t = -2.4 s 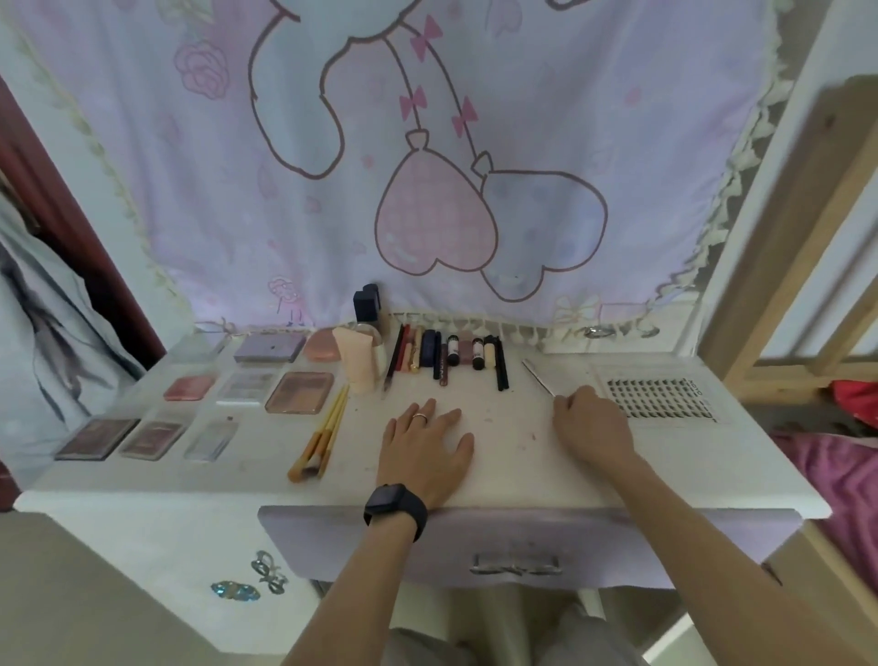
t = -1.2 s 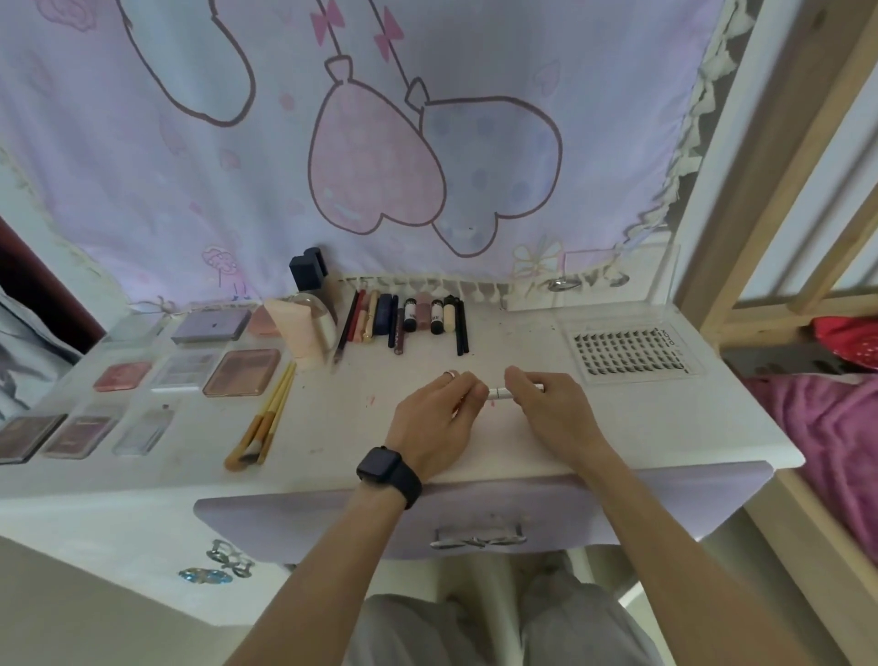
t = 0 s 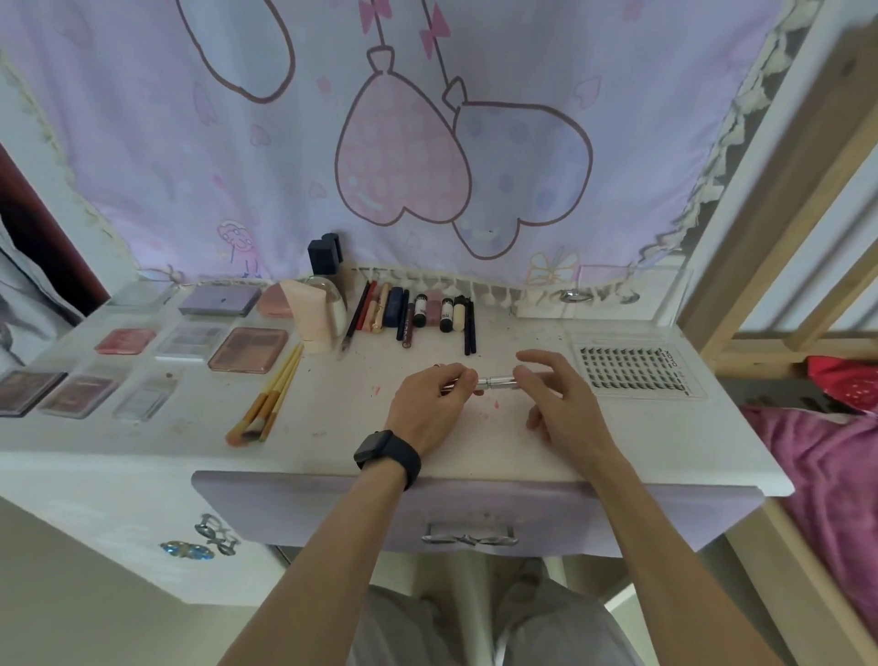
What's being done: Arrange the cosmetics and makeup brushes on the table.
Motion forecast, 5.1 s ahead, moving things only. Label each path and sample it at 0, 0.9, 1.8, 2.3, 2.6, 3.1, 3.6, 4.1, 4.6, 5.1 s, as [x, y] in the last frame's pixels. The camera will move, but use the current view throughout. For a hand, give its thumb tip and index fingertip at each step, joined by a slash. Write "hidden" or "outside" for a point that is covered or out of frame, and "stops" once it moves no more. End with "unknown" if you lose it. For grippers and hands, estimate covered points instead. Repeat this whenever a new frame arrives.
slim silver mascara tube: [471, 384] [465, 386] [469, 377] [464, 374] [464, 374] [431, 346] [424, 340] [435, 340] [444, 345] [446, 345]
mascara wand with silver handle: [508, 382] [506, 385] [523, 375] [530, 372] [532, 372] [565, 347] [543, 363] [556, 364] [565, 358] [573, 361]
left hand: [468, 368]/[481, 387] [469, 368]/[482, 390] [460, 365]/[468, 380] [457, 361]/[464, 373] [455, 360]/[463, 375] [421, 342]/[433, 355] [419, 343]/[429, 355] [434, 346]/[438, 358] [444, 349]/[443, 363] [442, 356]/[441, 353]
right hand: [519, 366]/[516, 363] [516, 364]/[513, 386] [542, 365]/[536, 370] [553, 366]/[546, 366] [557, 366]/[549, 365] [581, 364]/[583, 365] [556, 386]/[561, 391] [563, 374]/[567, 393] [571, 368]/[579, 382] [571, 390]/[583, 384]

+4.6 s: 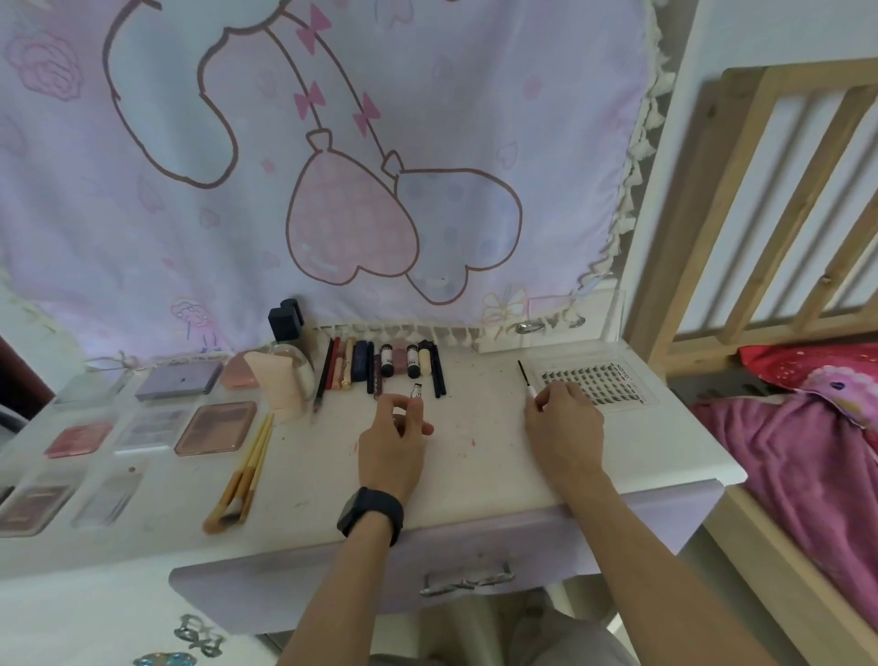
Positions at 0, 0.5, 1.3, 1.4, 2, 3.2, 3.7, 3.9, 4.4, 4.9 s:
slim silver mascara tube: [414, 394] [413, 394] [526, 394] stops
black eyeliner pencil: [435, 371] [435, 371] [435, 371] [435, 371] [435, 371] [435, 371] [439, 359] [438, 364] [463, 422] [471, 445]
left hand: [415, 397]/[416, 410] [414, 403]/[412, 400] [535, 374]/[528, 395] [534, 378]/[528, 391] [533, 385]/[529, 390] [435, 392]/[413, 383] [436, 379]/[413, 368] [431, 380]/[408, 355] [440, 434]/[435, 433] [433, 450]/[439, 449]
right hand: [536, 395]/[545, 407] [539, 416]/[549, 409] [548, 430]/[547, 390] [550, 429]/[547, 389] [546, 432]/[549, 391] [477, 466]/[469, 428] [479, 466]/[471, 435] [481, 467]/[472, 436] [506, 429]/[511, 407] [509, 429]/[505, 440]

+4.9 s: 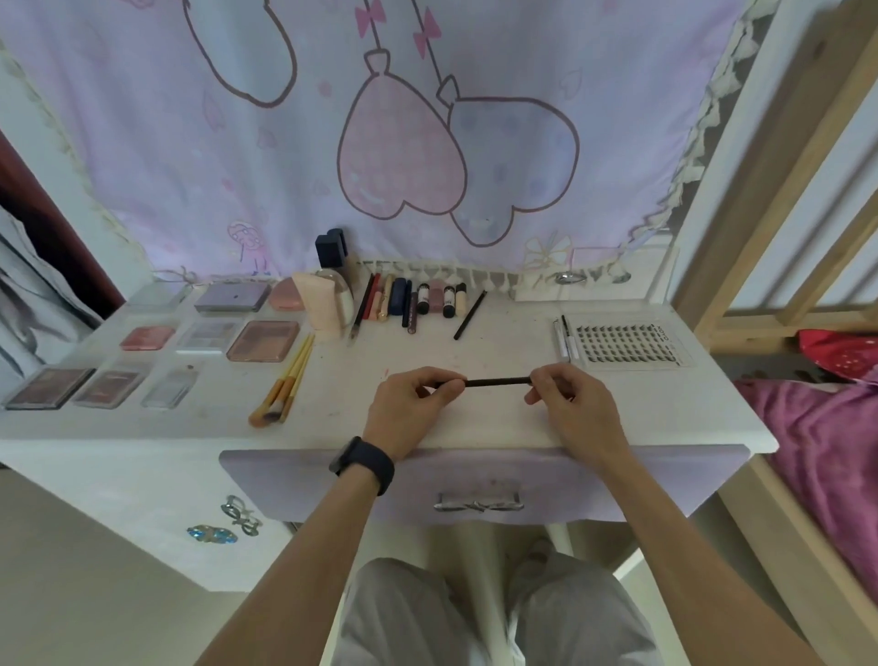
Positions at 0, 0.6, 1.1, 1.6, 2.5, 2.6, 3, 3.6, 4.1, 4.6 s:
black eyeliner pencil: [497, 382] [494, 395] [518, 380] [540, 341] [523, 340] [523, 340] [521, 347] [536, 334] [547, 331] [550, 337]
short black pencil cap: hidden hidden [451, 379] [444, 361] [478, 350] [480, 352] [481, 353] [480, 354] [480, 354] [528, 345]
left hand: [460, 380]/[465, 380] [462, 383]/[465, 391] [441, 368]/[449, 373] [428, 360]/[441, 362] [483, 341]/[479, 345] [483, 342]/[480, 346] [482, 343]/[479, 347] [483, 344]/[479, 346] [482, 342]/[479, 348] [536, 333]/[528, 339]
right hand: [536, 370]/[530, 381] [512, 379]/[509, 407] [539, 375]/[530, 390] [562, 373]/[545, 351] [530, 345]/[533, 360] [526, 350]/[533, 363] [520, 391]/[526, 380] [524, 363]/[546, 362] [537, 360]/[547, 368] [613, 389]/[613, 385]

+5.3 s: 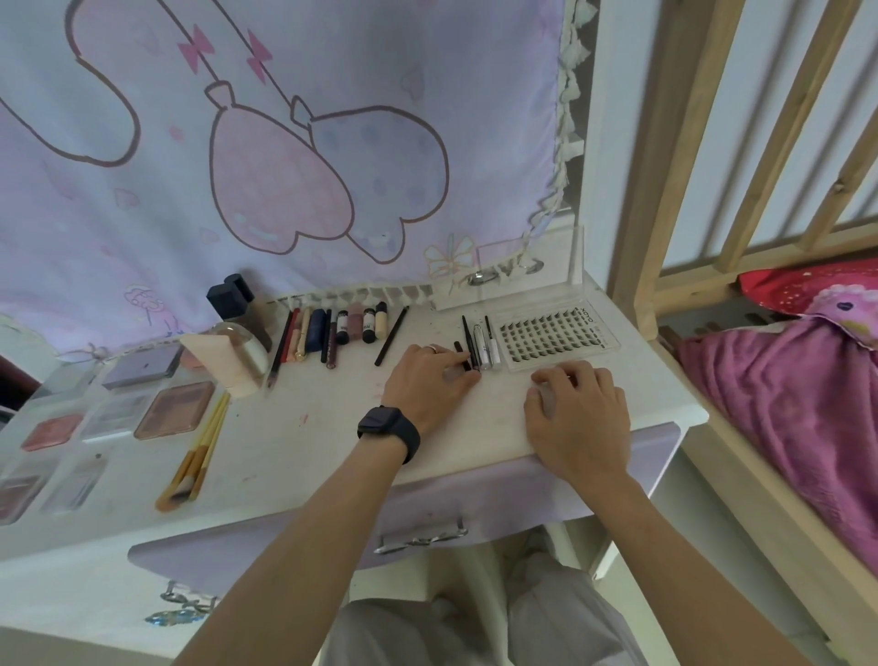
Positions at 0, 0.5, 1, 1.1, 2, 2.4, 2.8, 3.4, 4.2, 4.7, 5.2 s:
thin black makeup pencil: [391, 336] [391, 336] [391, 336] [391, 336] [389, 343] [399, 415] [399, 450] [411, 491] [426, 399] [421, 379] [444, 344]
small black pencil cap: hidden hidden hidden hidden hidden hidden hidden hidden [359, 414] [412, 398] [436, 346]
left hand: [475, 365]/[466, 350] [476, 362]/[473, 352] [461, 361]/[457, 347] [432, 358]/[428, 344] [343, 368]/[346, 369] [335, 431]/[339, 420] [354, 470]/[358, 451] [358, 497]/[374, 497] [374, 411]/[386, 412] [424, 383]/[428, 386] [452, 335]/[437, 345]
right hand: [540, 392]/[544, 383] [537, 393]/[536, 385] [530, 400]/[528, 389] [526, 403]/[524, 391] [474, 425]/[469, 401] [445, 395]/[446, 426] [426, 432]/[431, 481] [441, 472]/[474, 515] [455, 445]/[436, 447] [445, 425]/[440, 430] [497, 404]/[502, 399]

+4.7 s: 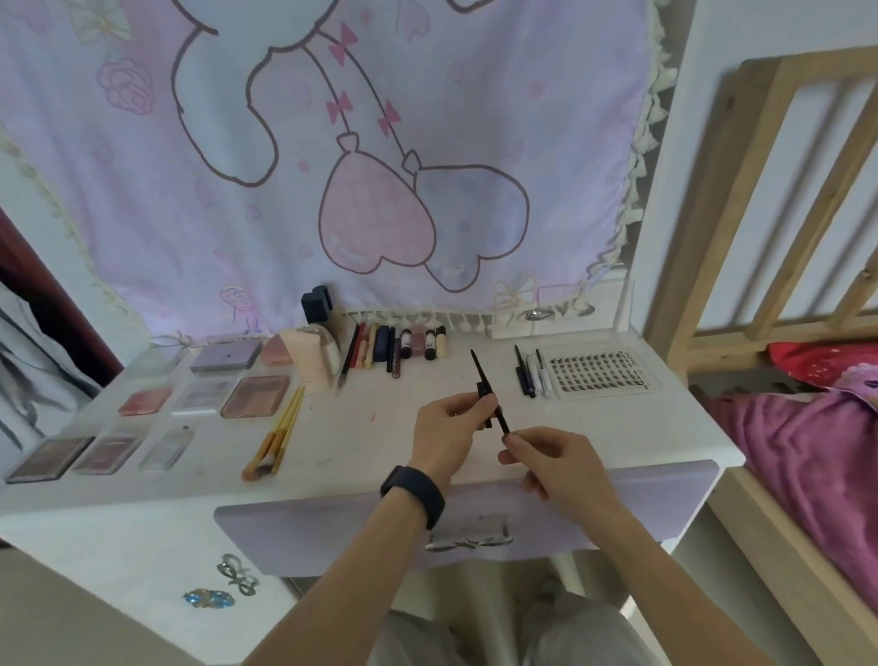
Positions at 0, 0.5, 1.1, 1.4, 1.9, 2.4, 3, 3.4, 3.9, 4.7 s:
thin black makeup pencil: [490, 391] [502, 366] [513, 372] stops
small black pencil cap: [484, 405] [495, 369] [504, 368] [506, 363] [494, 376] [513, 381] stops
cream lip gloss tube: [442, 345] [442, 345] [442, 345] [442, 345] [442, 345] [442, 345] [442, 345] [440, 339] [449, 375] [455, 421]
black lip gloss cap with applicator: hidden hidden hidden hidden hidden hidden hidden hidden [459, 366] [481, 414]
left hand: [492, 395]/[493, 398] [509, 360]/[495, 368] [520, 363]/[507, 371] [521, 363]/[509, 368] [504, 366]/[489, 372] [510, 377]/[502, 382] [475, 374]/[472, 369] [458, 359]/[444, 336] [449, 370]/[438, 358] [457, 424]/[466, 407]
right hand: [510, 432]/[504, 437] [551, 424]/[553, 422] [550, 428]/[553, 422] [551, 428]/[553, 422] [551, 429]/[553, 421] [551, 430]/[554, 421] [553, 432]/[552, 426] [553, 430]/[550, 421] [554, 431]/[550, 422] [498, 402]/[500, 425]

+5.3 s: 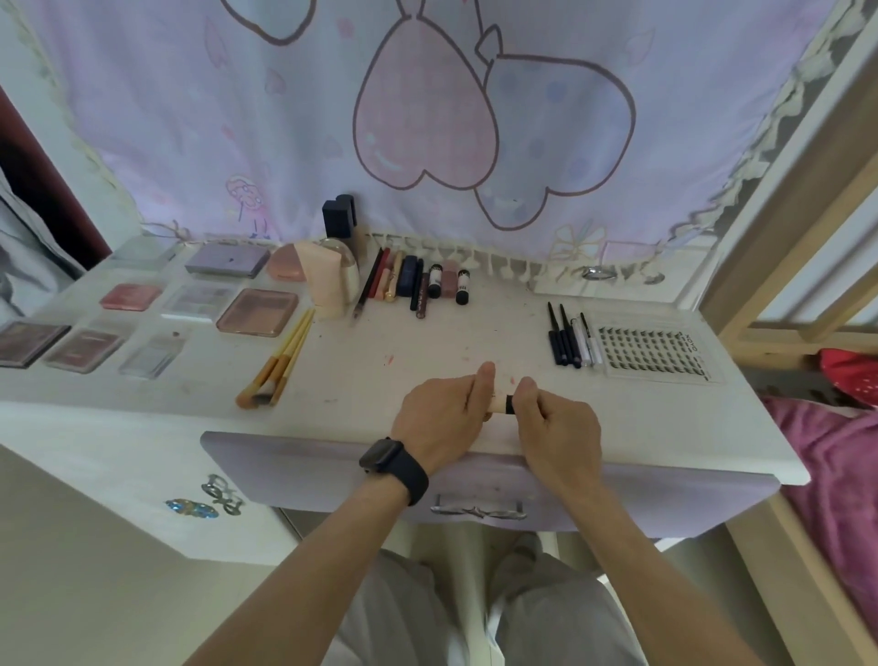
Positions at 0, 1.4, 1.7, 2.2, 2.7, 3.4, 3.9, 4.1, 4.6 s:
cream lip gloss tube: [494, 404] [491, 392] [493, 394] [493, 392] [478, 377] [460, 337] [594, 354] [631, 370] [627, 376]
black lip gloss cap with applicator: [512, 405] [512, 392] [520, 395] [525, 389] [536, 383] [565, 357] [700, 383] [704, 383] [651, 387]
left hand: [489, 364]/[480, 418] [477, 357]/[467, 407] [478, 356]/[467, 409] [475, 353]/[468, 407] [453, 344]/[459, 398] [450, 340]/[461, 361] [596, 367]/[593, 363] [640, 379]/[629, 380] [630, 388]/[614, 380]
right hand: [525, 380]/[525, 436] [518, 384]/[522, 371] [515, 400]/[517, 379] [521, 390]/[519, 378] [536, 383]/[530, 374] [573, 365]/[566, 354] [706, 400]/[697, 371] [694, 395]/[707, 377] [649, 396]/[658, 381]

